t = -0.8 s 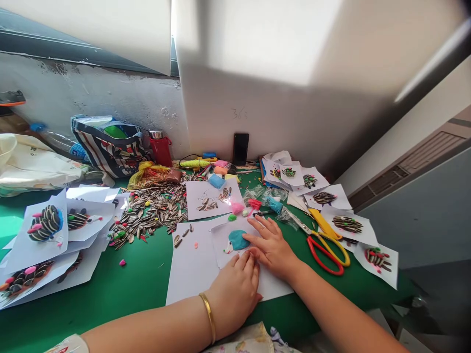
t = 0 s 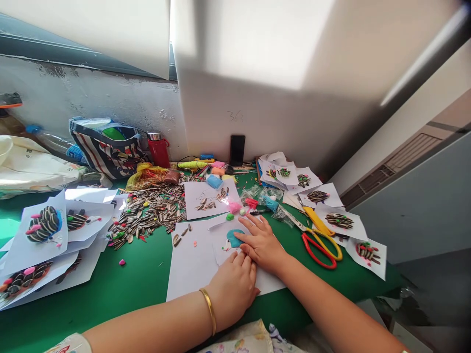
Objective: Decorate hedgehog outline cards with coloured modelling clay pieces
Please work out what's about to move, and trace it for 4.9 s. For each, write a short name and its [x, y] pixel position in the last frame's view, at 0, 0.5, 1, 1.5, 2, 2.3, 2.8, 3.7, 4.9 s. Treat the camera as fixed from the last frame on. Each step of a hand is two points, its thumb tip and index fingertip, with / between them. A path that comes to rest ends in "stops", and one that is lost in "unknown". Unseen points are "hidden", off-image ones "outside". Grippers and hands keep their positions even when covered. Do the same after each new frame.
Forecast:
left hand: [260, 289]/[255, 262] [260, 290]/[256, 261] [261, 290]/[257, 261] [264, 295]/[256, 257] [257, 273]/[255, 260] [229, 219]/[227, 225] [216, 208]/[215, 211] [227, 171]/[230, 169] [228, 173]/[234, 170]
right hand: [241, 244]/[235, 236] [245, 235]/[236, 226] [248, 235]/[239, 230] [255, 222]/[255, 228] [253, 204]/[246, 199] [257, 204]/[251, 204] [295, 189]/[291, 183] [277, 191]/[274, 187] [269, 194]/[266, 189]

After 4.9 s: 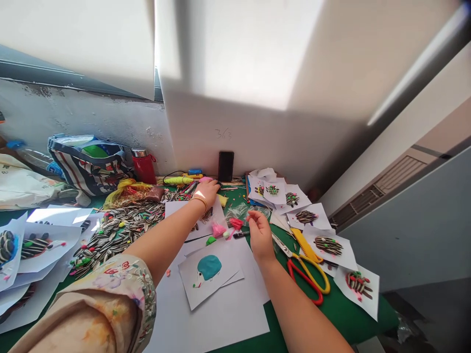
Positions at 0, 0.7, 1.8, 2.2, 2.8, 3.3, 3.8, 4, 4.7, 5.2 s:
black clay packet: hidden [224, 180] [212, 244] [211, 246] [201, 245] [202, 242] [207, 247] [206, 248] [207, 247] [210, 250]
left hand: [215, 192]/[221, 188] [224, 182]/[227, 176] [204, 242]/[204, 242] [199, 245]/[201, 249] [201, 247]/[196, 255] [205, 255]/[201, 267] [205, 257]/[204, 267] [205, 256]/[204, 268] [206, 255]/[202, 265] [203, 254]/[199, 266]
right hand: [252, 219]/[249, 213] [251, 218]/[247, 213] [220, 249]/[210, 236] [220, 250]/[208, 240] [194, 256]/[207, 255] [209, 258]/[209, 264] [211, 257]/[213, 267] [213, 257]/[216, 267] [212, 257]/[213, 267] [220, 248]/[222, 258]

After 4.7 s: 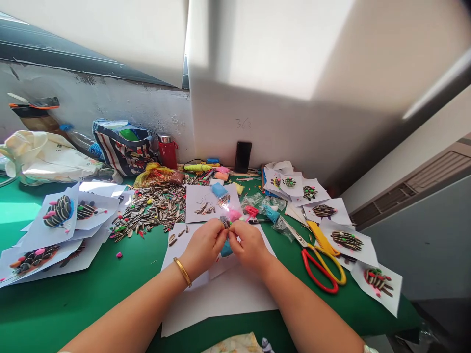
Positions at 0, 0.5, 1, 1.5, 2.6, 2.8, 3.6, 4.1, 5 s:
black clay packet: [227, 224] [229, 226] [230, 230] [231, 230] [230, 236] [231, 230] stops
left hand: [225, 230]/[222, 239] [223, 229]/[220, 239] [224, 226]/[220, 237] [226, 225]/[222, 236] [229, 231]/[236, 234] [222, 224]/[220, 234] [223, 229]/[228, 228] [223, 230]/[228, 225] [220, 223]/[222, 223]
right hand: [231, 233]/[232, 241] [239, 226]/[240, 235] [228, 245]/[224, 221] [229, 236]/[226, 225] [224, 236]/[218, 222] [223, 242]/[223, 217] [226, 237]/[224, 218] [228, 235]/[225, 218] [230, 233]/[222, 225]

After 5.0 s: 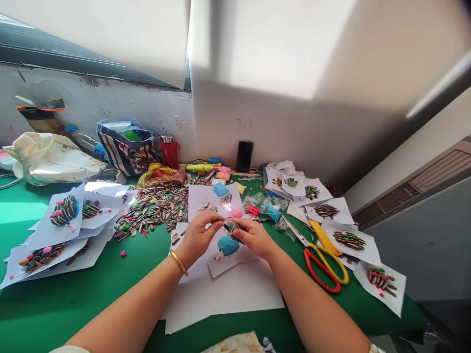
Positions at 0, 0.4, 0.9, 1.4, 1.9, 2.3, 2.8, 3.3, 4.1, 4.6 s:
black clay packet: [233, 227] [233, 228] [235, 226] [252, 219] [254, 223] stops
blue clay packet: [273, 214] [273, 214] [273, 214] [269, 208] [266, 203] [238, 220] [231, 225] stops
left hand: [222, 222]/[224, 222] [224, 228]/[227, 225] [218, 219]/[218, 215] [216, 211]/[215, 209] [217, 214]/[219, 213] [226, 223]/[229, 222] [227, 228]/[227, 227] [228, 226]/[228, 224] [225, 224]/[225, 225] [226, 228]/[227, 226]
right hand: [232, 232]/[224, 224] [230, 233]/[224, 223] [231, 230]/[227, 219] [255, 211]/[255, 200] [264, 207]/[265, 199] [236, 230]/[234, 213] [232, 232]/[226, 224] [235, 228]/[230, 223] [233, 230]/[228, 223] [232, 232]/[228, 224]

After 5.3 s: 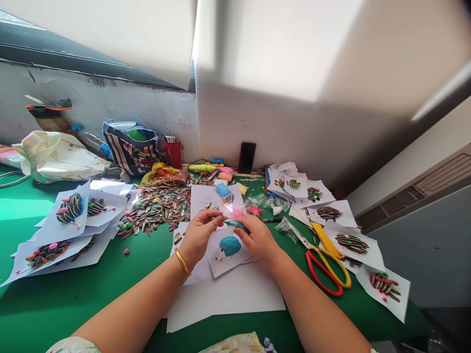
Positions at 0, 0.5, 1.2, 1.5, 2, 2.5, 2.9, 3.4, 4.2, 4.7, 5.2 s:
blue clay packet: [237, 224] [264, 204] [271, 210] stops
small dark clay piece: [222, 217] [216, 208] [224, 225] [226, 227] [225, 223] [225, 223] [229, 224] [230, 223] [231, 222] hidden hidden
left hand: [224, 217]/[222, 213] [214, 211]/[217, 205] [226, 221]/[228, 209] [228, 224]/[234, 213] [228, 221]/[229, 224] [228, 222]/[226, 221] [231, 224]/[226, 224] [231, 225]/[227, 226] [229, 222]/[229, 224] [236, 233]/[235, 238] [238, 239]/[237, 241]
right hand: [235, 229]/[232, 223] [265, 209]/[264, 199] [232, 230]/[227, 220] [234, 227]/[229, 226] [226, 230]/[227, 221] [229, 228]/[227, 220] [234, 227]/[231, 223] [236, 227]/[234, 224] [240, 222]/[238, 221] [232, 237]/[230, 232] [233, 240]/[232, 238]

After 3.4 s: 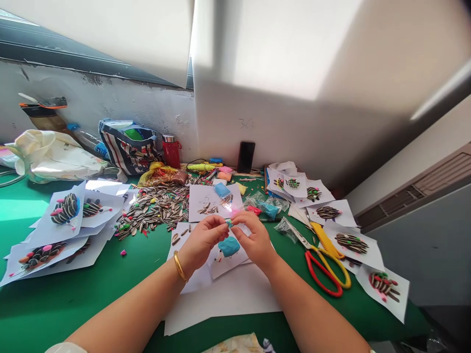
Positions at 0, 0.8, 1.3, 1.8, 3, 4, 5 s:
small dark clay piece: [229, 224] [229, 223] hidden hidden [231, 235] [229, 226] [230, 221]
left hand: [230, 225]/[225, 227] [228, 223]/[227, 225] [234, 234]/[234, 240] [236, 241]/[236, 242] [233, 232]/[233, 235] [233, 229]/[233, 222] [228, 221]/[226, 231]
right hand: [234, 227]/[232, 225] [239, 223]/[236, 222] [230, 238]/[228, 233] [231, 242]/[231, 240] [232, 236]/[230, 230] [232, 226]/[235, 225] [241, 219]/[237, 219]

